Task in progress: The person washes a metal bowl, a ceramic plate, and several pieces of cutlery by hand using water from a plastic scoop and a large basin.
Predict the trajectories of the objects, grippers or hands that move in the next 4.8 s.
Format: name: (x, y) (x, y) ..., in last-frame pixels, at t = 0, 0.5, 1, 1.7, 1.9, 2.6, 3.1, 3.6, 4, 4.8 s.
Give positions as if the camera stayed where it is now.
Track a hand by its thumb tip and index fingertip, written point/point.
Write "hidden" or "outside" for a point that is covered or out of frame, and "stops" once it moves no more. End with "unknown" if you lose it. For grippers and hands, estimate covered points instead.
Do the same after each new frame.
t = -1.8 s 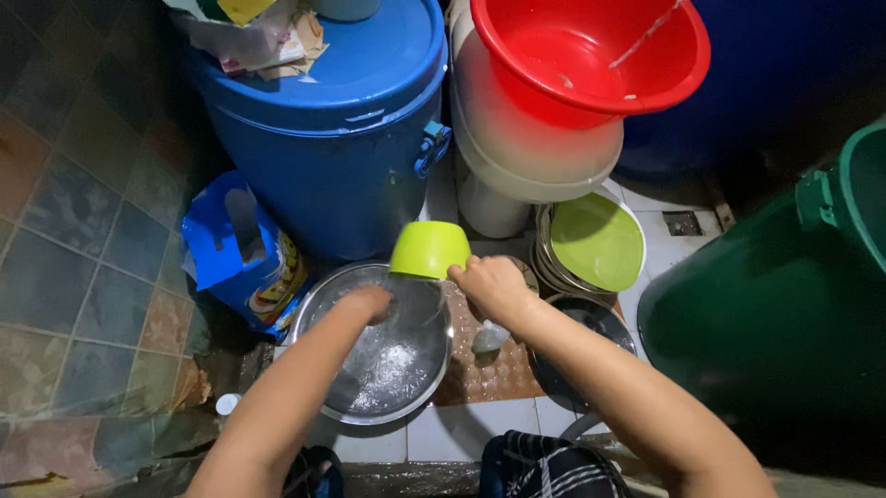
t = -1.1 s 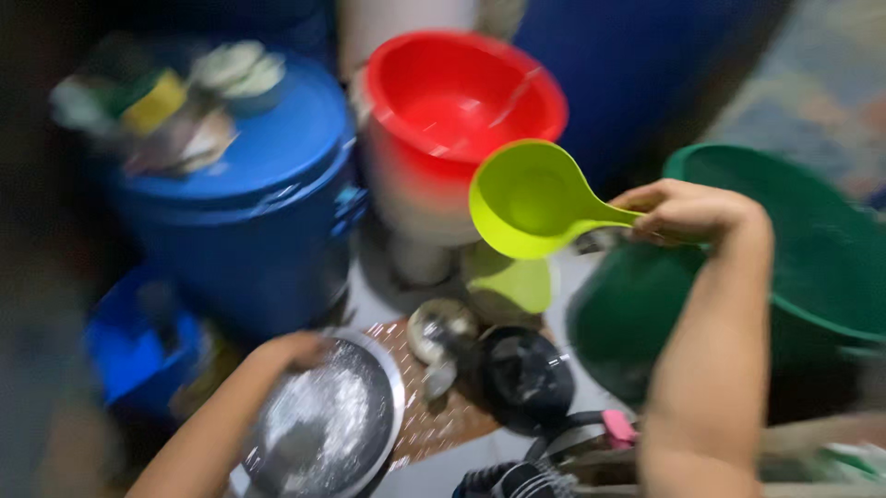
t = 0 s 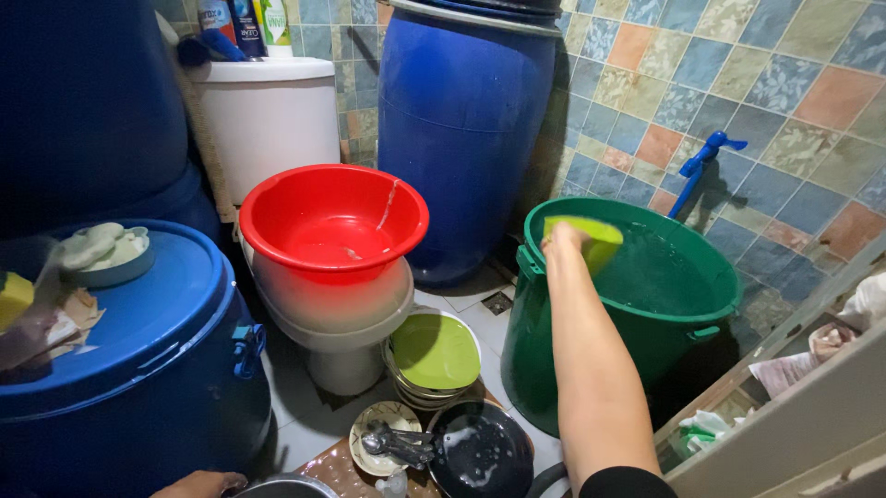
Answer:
lime green plastic scoop: (587, 241) (474, 171) (312, 260) (275, 430) (272, 428) (268, 419) (438, 201) (607, 265) (583, 243) (380, 185)
left hand: (231, 493)/(244, 479) outside/(241, 497) outside outside outside outside outside/(246, 497) outside outside/(240, 497) outside
right hand: (557, 222)/(562, 219) (476, 194)/(482, 192) (398, 287)/(378, 267) (343, 399)/(318, 395) (328, 412)/(301, 400) (346, 386)/(311, 396) (494, 248)/(493, 220) (583, 267)/(582, 269) (558, 223)/(558, 227) (437, 218)/(437, 210)

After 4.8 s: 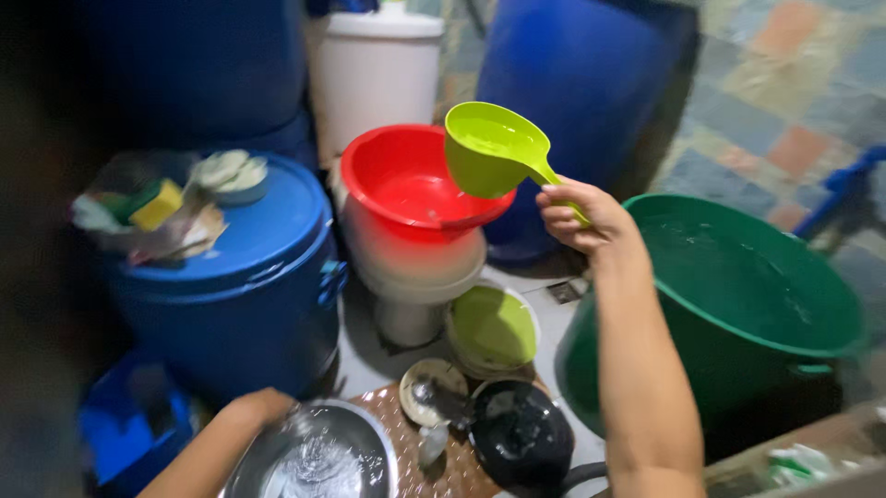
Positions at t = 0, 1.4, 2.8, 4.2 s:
lime green plastic scoop: (496, 149) (352, 355) (749, 201) hidden
left hand: (281, 427)/(292, 419) (303, 443)/(317, 428) (321, 425)/(327, 422) (355, 389)/(365, 392)
right hand: (549, 191)/(549, 184) (401, 366)/(379, 352) (683, 198)/(702, 201) (368, 389)/(366, 398)

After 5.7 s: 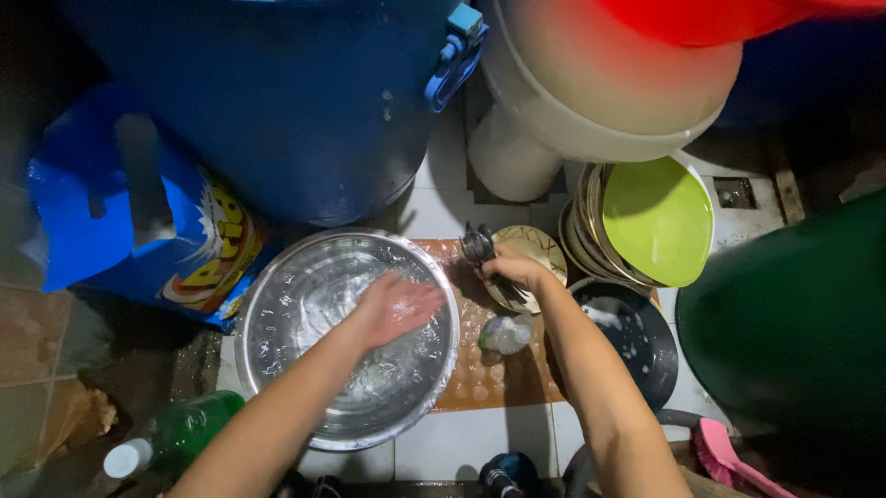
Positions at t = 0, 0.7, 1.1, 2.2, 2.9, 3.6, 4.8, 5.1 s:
cream patterned ceramic bowl: (529, 263) (529, 263) (529, 263) (529, 263) (536, 261) (488, 248) (500, 225) (498, 230)
bunch of metal cutlery: (491, 263) (490, 266) (476, 261) (471, 223) (357, 290) (368, 300) stops
left hand: (399, 273)/(422, 286) (385, 274)/(407, 283) (388, 271)/(403, 275) (470, 231)/(444, 210) (373, 301)/(368, 272) (445, 248)/(469, 255) (366, 266)/(379, 267) (358, 298)/(323, 294)
right hand: (485, 274)/(476, 265) (476, 279)/(470, 272) (490, 272)/(473, 249) (475, 252)/(476, 232) (501, 258)/(500, 251) (500, 235)/(495, 237) (518, 233)/(515, 221) (497, 272)/(489, 263)

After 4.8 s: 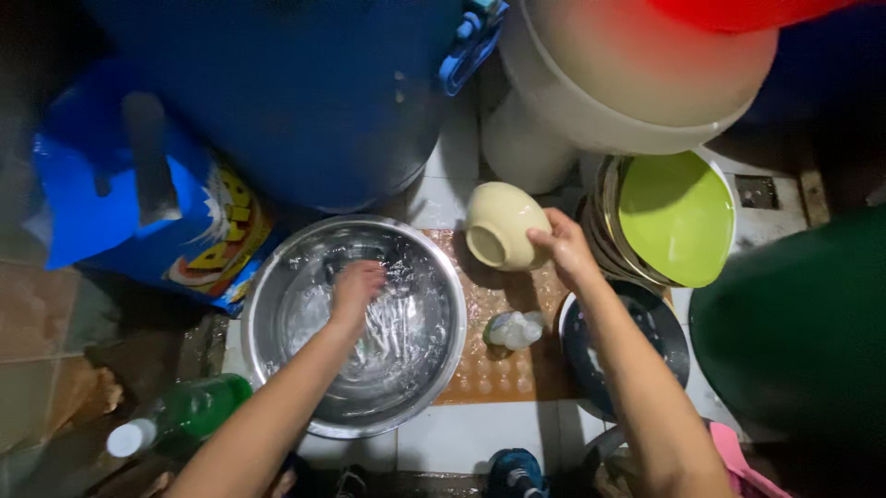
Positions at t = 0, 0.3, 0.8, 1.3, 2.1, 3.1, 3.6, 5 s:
cream patterned ceramic bowl: (507, 225) (503, 231) (496, 252) stops
bunch of metal cutlery: (381, 315) (381, 315) (312, 326) (289, 355) (370, 334) (369, 310) (372, 310) (340, 297)
left hand: (367, 263)/(380, 264) (358, 294)/(321, 289) (350, 304)/(338, 299) (336, 315)/(312, 290) (396, 289)/(404, 304) (371, 310)/(377, 311) (376, 301)/(383, 308) (375, 291)/(368, 271)
right hand: (525, 235)/(523, 223) (501, 274)/(494, 265) (421, 285)/(424, 263) (382, 293)/(407, 272) (398, 283)/(398, 278) (381, 289)/(379, 275) (384, 280)/(385, 272) (383, 294)/(387, 291)

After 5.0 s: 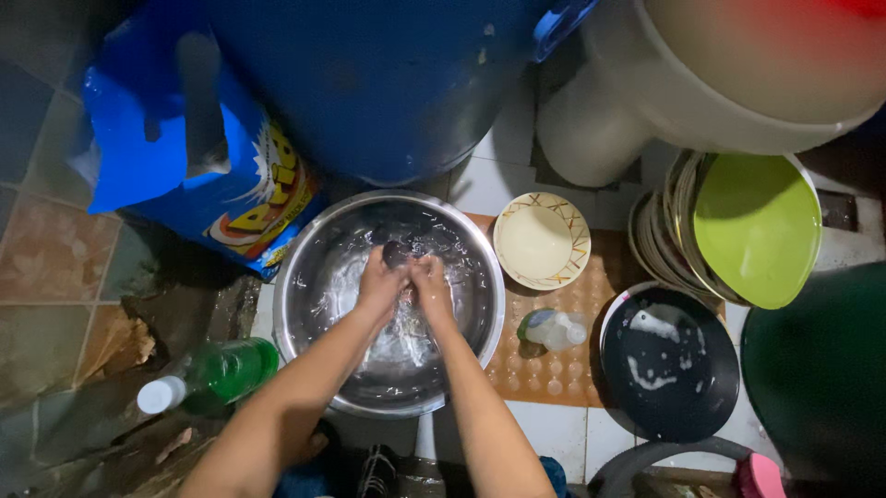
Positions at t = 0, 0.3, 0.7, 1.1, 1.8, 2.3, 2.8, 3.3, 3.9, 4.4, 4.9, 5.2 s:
cream patterned ceramic bowl: (541, 241) (541, 241) (541, 241) (541, 241) (533, 234) (546, 215) (536, 219) stops
bunch of metal cutlery: (397, 281) (393, 293) (394, 295) (402, 296) (402, 299) (398, 299) (393, 297) (393, 286) (394, 282) (399, 276) (389, 271) (389, 271)
left hand: (407, 268)/(400, 246) (398, 256)/(392, 249) (391, 254)/(389, 252) (388, 268)/(388, 255) (384, 255)/(380, 256) (380, 261)/(381, 255) (404, 260)/(412, 266) (418, 288)/(421, 292) (412, 293)/(421, 298) (417, 277)/(419, 298) (420, 300)/(430, 308) (407, 276)/(416, 285)
right hand: (415, 271)/(419, 269) (405, 278)/(404, 282) (429, 273)/(420, 273) (497, 225)/(488, 214) (523, 268)/(550, 266) (534, 248)/(548, 238) (438, 261)/(450, 246) (431, 261)/(426, 260) (416, 272)/(417, 260) (426, 256)/(422, 264) (455, 229)/(452, 225) (414, 260)/(416, 239)

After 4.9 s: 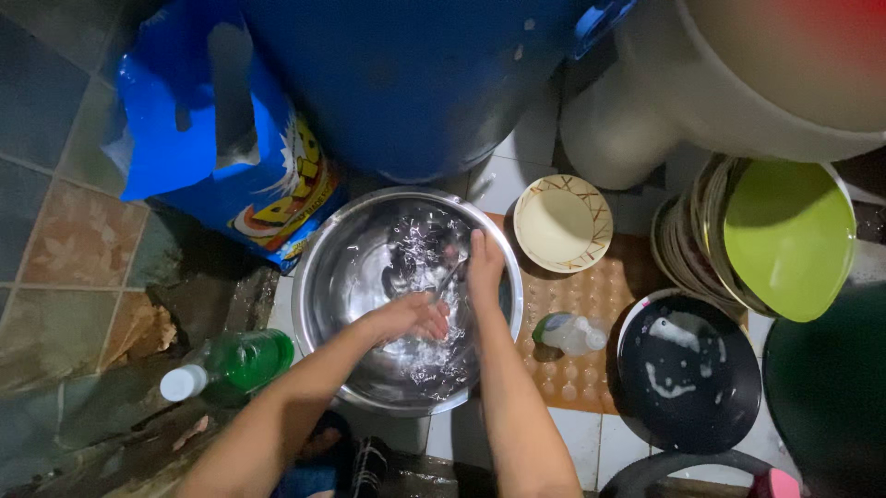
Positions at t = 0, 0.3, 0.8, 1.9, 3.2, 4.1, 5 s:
bunch of metal cutlery: (415, 270) (415, 270) (415, 270) (415, 270) (411, 285) (402, 283) (402, 283)
metal spoon: (451, 275) (437, 261) (438, 264) (435, 289) (535, 240) stops
left hand: (436, 303)/(445, 312) (424, 280)/(432, 289) (433, 271)/(436, 285) (426, 276)/(433, 294) (428, 291)/(428, 284) (434, 295)/(441, 293) (437, 304)/(441, 308)
right hand: (473, 234)/(470, 230) (431, 264)/(434, 244) (432, 254)/(426, 256) (450, 245)/(431, 256) (453, 264)/(472, 254) (445, 256)/(447, 255) (444, 249)/(439, 251)

